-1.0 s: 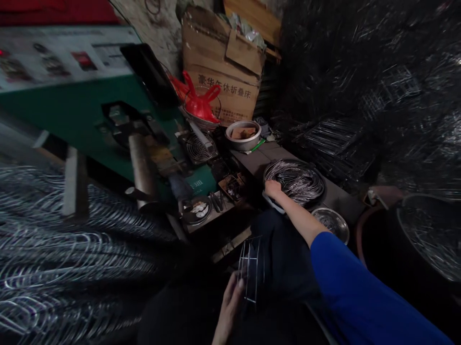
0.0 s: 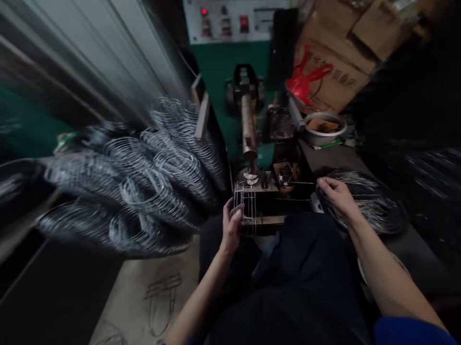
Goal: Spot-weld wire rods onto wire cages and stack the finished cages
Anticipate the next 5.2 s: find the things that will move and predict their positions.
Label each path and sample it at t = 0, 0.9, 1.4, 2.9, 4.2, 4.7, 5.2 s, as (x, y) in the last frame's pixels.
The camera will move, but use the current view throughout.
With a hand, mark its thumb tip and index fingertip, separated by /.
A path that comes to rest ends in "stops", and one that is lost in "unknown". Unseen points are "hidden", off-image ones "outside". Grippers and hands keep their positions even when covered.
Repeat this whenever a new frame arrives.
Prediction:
curved wire cage: (246, 206) (242, 190) (242, 186) (243, 180) (243, 184) (243, 197) (242, 193)
long U-shaped wire rod: (297, 189) (266, 187) (265, 182) (266, 176) hidden hidden hidden
long U-shaped wire rod: hidden hidden hidden hidden hidden (295, 176) (266, 188)
left hand: (239, 210)/(233, 199) (238, 194)/(229, 188) (238, 186)/(229, 183) (240, 181)/(231, 177) (242, 178)/(233, 178) (240, 202)/(229, 197) (238, 201)/(230, 196)
right hand: (316, 181)/(317, 191) (278, 178)/(290, 185) (277, 173)/(288, 180) (275, 168)/(287, 175) (318, 180)/(320, 181) (318, 162)/(318, 171) (278, 179)/(290, 188)

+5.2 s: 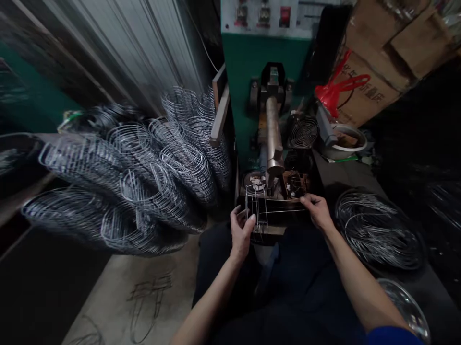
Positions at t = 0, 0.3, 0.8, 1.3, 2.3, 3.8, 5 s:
curved wire cage: (256, 206) (258, 206) (259, 200) (259, 196) (252, 238) (261, 200) (264, 198)
left hand: (252, 215)/(241, 207) (255, 212)/(243, 203) (256, 205)/(244, 198) (257, 202)/(243, 195) (249, 268)/(248, 233) (266, 207)/(252, 195) (264, 202)/(254, 193)
right hand: (300, 197)/(311, 208) (299, 195)/(309, 203) (297, 189)/(308, 197) (297, 185)/(305, 194) (302, 227)/(295, 218) (295, 185)/(308, 191) (300, 190)/(301, 196)

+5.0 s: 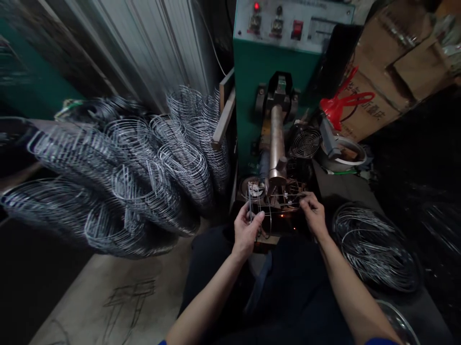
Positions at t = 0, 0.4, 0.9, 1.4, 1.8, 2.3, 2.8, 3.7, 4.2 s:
curved wire cage: (263, 207) (260, 202) (260, 199) (260, 199) (271, 237) (276, 315) (276, 285) (274, 267) (276, 266)
left hand: (263, 212)/(252, 201) (261, 208)/(250, 196) (261, 202)/(251, 191) (263, 200)/(253, 190) (250, 244)/(252, 251) (260, 253)/(262, 244) (264, 223)/(266, 223) (255, 202)/(257, 205) (255, 200)/(258, 204)
right hand: (301, 201)/(301, 208) (292, 197)/(297, 204) (290, 192)/(296, 199) (290, 191)/(296, 198) (313, 220)/(310, 209) (282, 248)/(274, 243) (286, 225)/(282, 219) (279, 201)/(276, 205) (279, 200)/(277, 207)

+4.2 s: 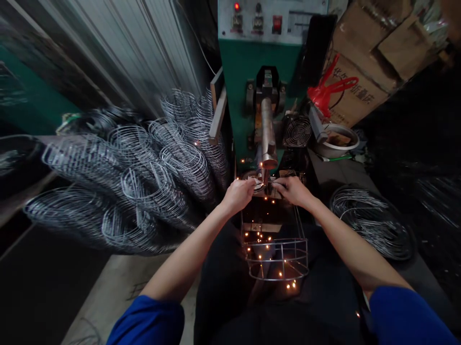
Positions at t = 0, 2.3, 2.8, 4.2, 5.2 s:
curved wire cage: (276, 241) (264, 218) (250, 210) (248, 192) (244, 201)
short wire rod: hidden (354, 240) (271, 201) (268, 186) hidden
left hand: (253, 187)/(256, 190) (268, 243)/(252, 224) (255, 232)/(240, 215) (251, 211)/(238, 199) (251, 225)/(238, 214)
right hand: (274, 185)/(273, 191) (355, 241)/(349, 238) (278, 207)/(270, 204) (271, 186)/(270, 186) (380, 260)/(382, 257)

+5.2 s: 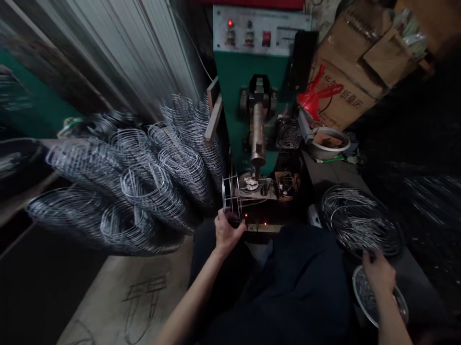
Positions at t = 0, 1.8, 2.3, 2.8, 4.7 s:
curved wire cage: (238, 198) (243, 243) (243, 222) (244, 200) (241, 190)
short wire rod: hidden hidden hidden (265, 195) (263, 184)
left hand: (244, 221)/(232, 211) (231, 252)/(236, 250) (227, 222)/(231, 215) (229, 204)/(228, 200) (227, 189)/(226, 189)

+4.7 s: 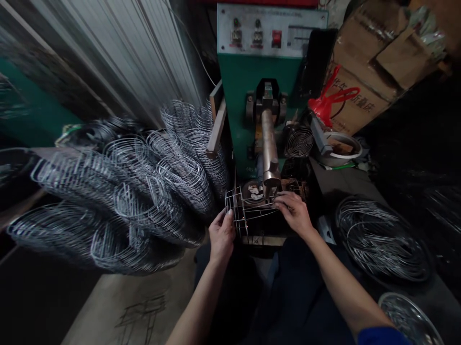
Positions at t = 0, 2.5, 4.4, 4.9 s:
curved wire cage: hidden hidden (108, 251) (94, 250)
right hand: (278, 202)/(274, 202) (320, 251)/(322, 252) unknown

